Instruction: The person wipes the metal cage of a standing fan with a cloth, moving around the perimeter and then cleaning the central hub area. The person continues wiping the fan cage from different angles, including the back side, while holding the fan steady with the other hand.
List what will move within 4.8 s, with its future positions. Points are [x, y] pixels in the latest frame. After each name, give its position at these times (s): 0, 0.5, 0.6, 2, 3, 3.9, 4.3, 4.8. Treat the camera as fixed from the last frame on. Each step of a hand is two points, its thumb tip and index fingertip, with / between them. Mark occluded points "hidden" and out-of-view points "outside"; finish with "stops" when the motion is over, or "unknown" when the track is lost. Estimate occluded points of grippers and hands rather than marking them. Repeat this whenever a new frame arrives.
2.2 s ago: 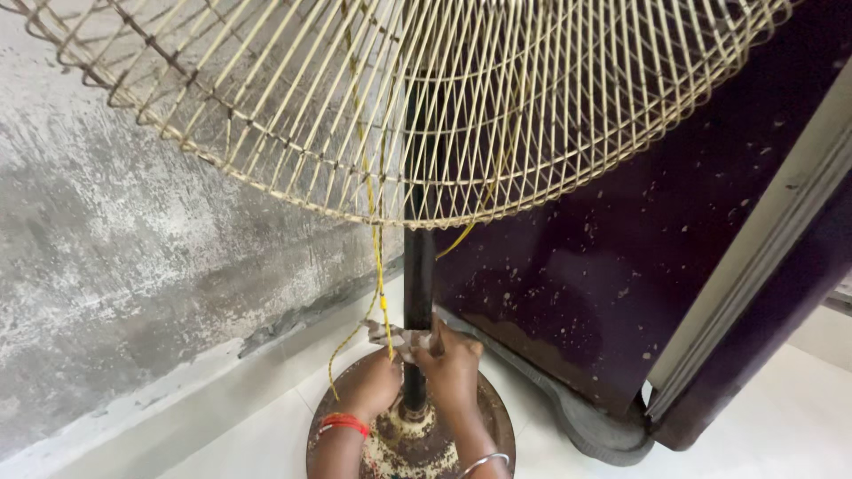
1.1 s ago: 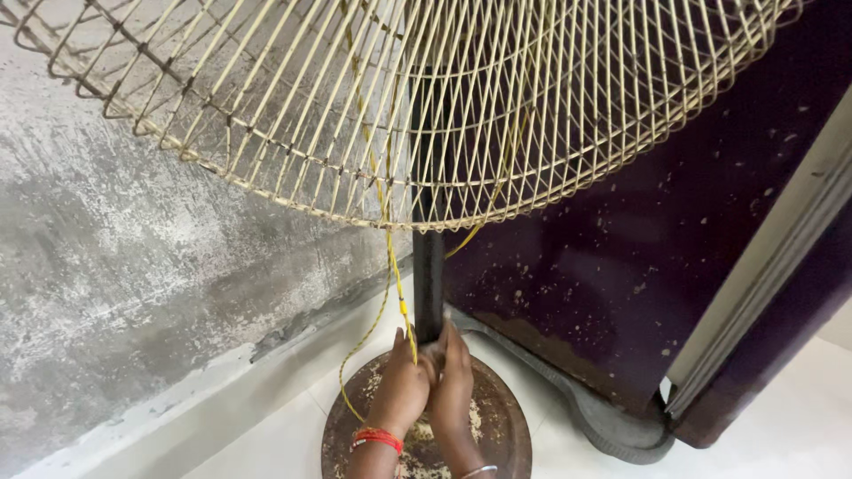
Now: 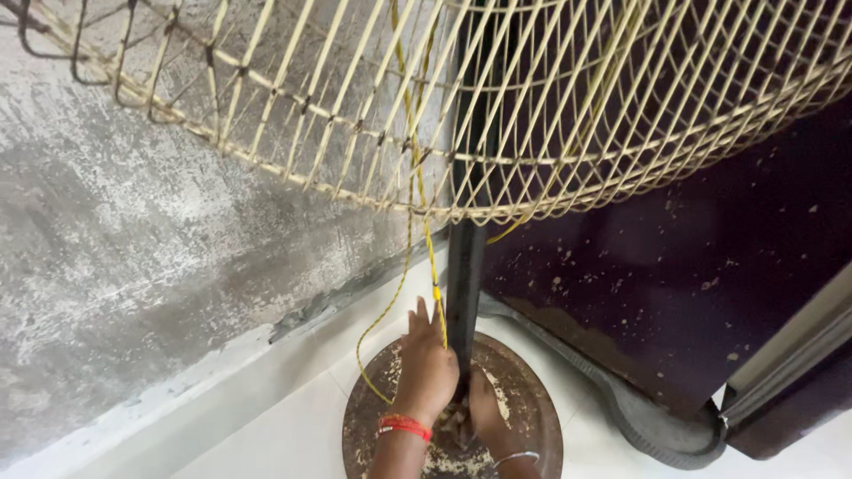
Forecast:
brown striped cloth: [462, 415] [479, 316] [485, 306] [478, 395] [480, 401] [468, 402] [584, 369] hidden
left hand: [443, 354]/[435, 303] [450, 358]/[428, 305] [451, 357]/[426, 302] [430, 377]/[414, 326] [425, 372]/[425, 328] [458, 371]/[394, 307] [380, 322]/[264, 299] unknown
right hand: [477, 369]/[462, 374] [464, 360]/[483, 322] [467, 357]/[481, 316] [438, 429]/[433, 405] [483, 406]/[483, 378] [496, 372]/[480, 358] [601, 365]/[640, 326] unknown

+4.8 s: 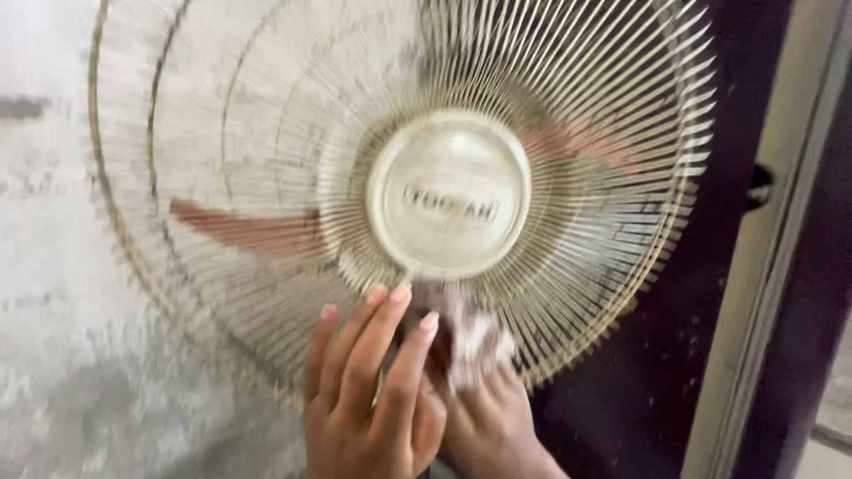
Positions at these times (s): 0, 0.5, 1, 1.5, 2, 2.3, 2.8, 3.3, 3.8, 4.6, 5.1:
brown striped cloth: [459, 339] outside outside outside outside outside outside outside outside outside outside
left hand: [416, 368]/[424, 324] outside outside outside outside outside outside outside outside outside outside
right hand: [433, 383]/[432, 345] [460, 9]/outside outside outside outside outside outside outside outside outside outside

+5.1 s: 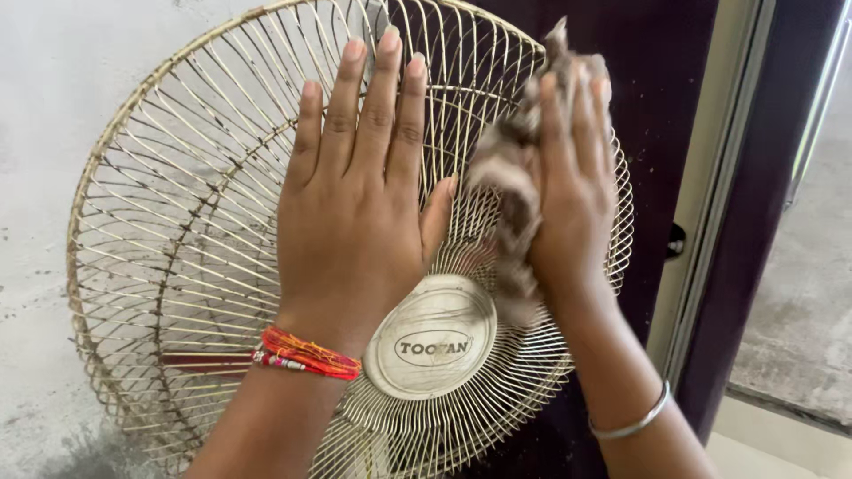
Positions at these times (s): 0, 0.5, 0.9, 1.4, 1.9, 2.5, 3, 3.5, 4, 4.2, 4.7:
brown striped cloth: [526, 173] [543, 193] [570, 196] [576, 219] [574, 284] [532, 337] [522, 334] [520, 259] [488, 237] [457, 159] [319, 174]
left hand: [454, 171]/[412, 59] [462, 184]/[415, 76] [492, 240]/[428, 100] [487, 233]/[427, 104] [489, 226]/[432, 99] [495, 228]/[439, 102] [492, 225]/[436, 106] [488, 231]/[435, 114] [424, 201]/[435, 117] [436, 225]/[423, 157] [240, 169]/[170, 85]
right hand: [521, 140]/[548, 78] [534, 160]/[564, 108] [545, 162]/[579, 107] [558, 182]/[586, 144] [547, 248]/[579, 220] [523, 323]/[536, 291] [516, 316]/[531, 286] [533, 234]/[523, 192] [469, 240]/[478, 197] [439, 163]/[473, 84] [285, 241]/[264, 170]

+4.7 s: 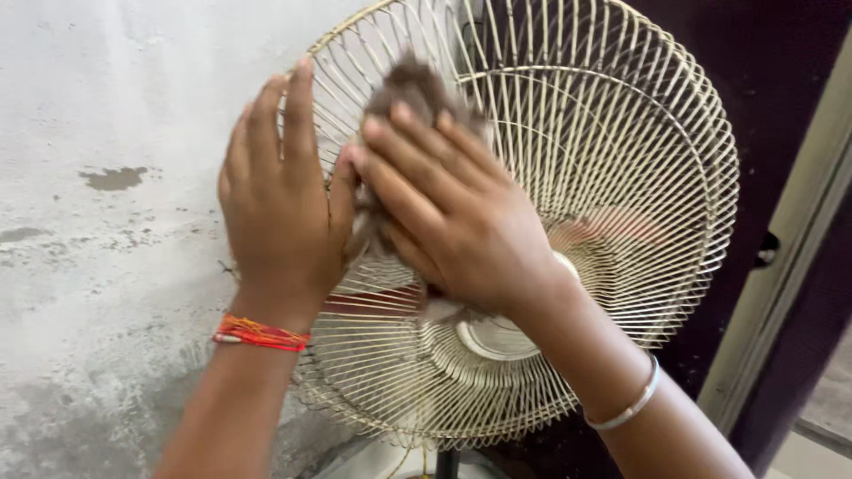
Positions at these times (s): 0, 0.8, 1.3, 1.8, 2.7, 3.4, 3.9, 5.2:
brown striped cloth: [413, 153] [324, 296] [356, 341] [388, 369] [430, 378] [435, 418] [446, 425] [507, 401]
left hand: [346, 145]/[298, 70] [371, 158]/[293, 83] [398, 192]/[288, 102] [398, 190]/[292, 99] [439, 277]/[451, 211] [432, 272]/[444, 209] [499, 314]/[440, 225] [540, 319]/[527, 267]
right hand: [378, 212]/[367, 148] [293, 374]/[277, 349] [352, 390]/[335, 364] [378, 406]/[363, 390] [416, 411]/[418, 379] [430, 447]/[419, 434] [447, 454]/[434, 440] [473, 418]/[479, 382]

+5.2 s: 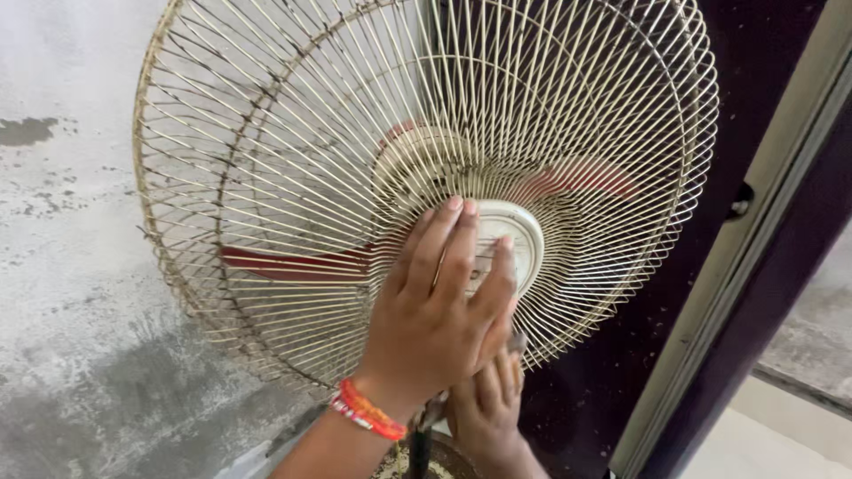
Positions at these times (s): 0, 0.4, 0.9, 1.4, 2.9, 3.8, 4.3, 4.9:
brown striped cloth: [479, 370] [476, 384] [475, 385] [491, 376] [543, 366] [541, 318] [535, 307] [575, 268]
left hand: [521, 291]/[511, 234] [521, 284]/[529, 218] [516, 279]/[522, 217] [526, 291]/[525, 220] [524, 294]/[523, 222] [523, 299]/[528, 226] [527, 302]/[528, 228] [532, 303]/[537, 230]
right hand: [444, 388]/[451, 351] [480, 375]/[481, 357] [484, 353]/[492, 340] [499, 341]/[518, 328] [558, 329]/[585, 312] [549, 281]/[562, 261] [551, 286]/[581, 262] [543, 248]/[557, 215]

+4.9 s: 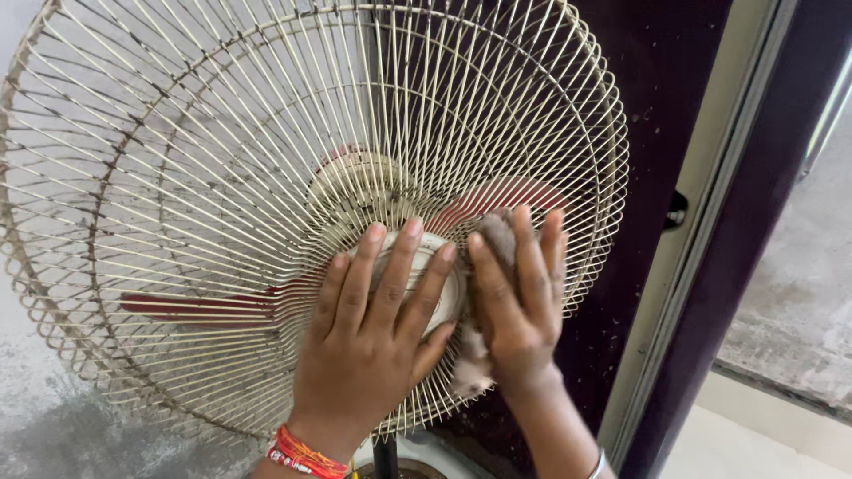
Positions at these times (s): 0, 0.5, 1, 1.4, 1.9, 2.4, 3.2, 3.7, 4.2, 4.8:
brown striped cloth: [495, 286] [519, 247] [503, 246] [522, 234] [526, 220] [551, 206] [489, 260] [477, 295] [496, 295] [463, 288]
left hand: [457, 325]/[448, 250] [465, 320]/[449, 245] [460, 323]/[441, 252] [461, 314]/[447, 249] [423, 277]/[426, 240] [412, 269]/[413, 234] [410, 317]/[400, 247] [419, 313]/[412, 243] [426, 319]/[416, 250] [440, 325]/[423, 247]
right hand: [462, 268]/[472, 233] [482, 255]/[491, 221] [487, 279]/[492, 255] [483, 263]/[520, 227] [518, 229]/[540, 202] [540, 187]/[607, 150] [478, 276]/[510, 244] [472, 298]/[493, 272] [494, 295]/[511, 277] [442, 296]/[450, 283]

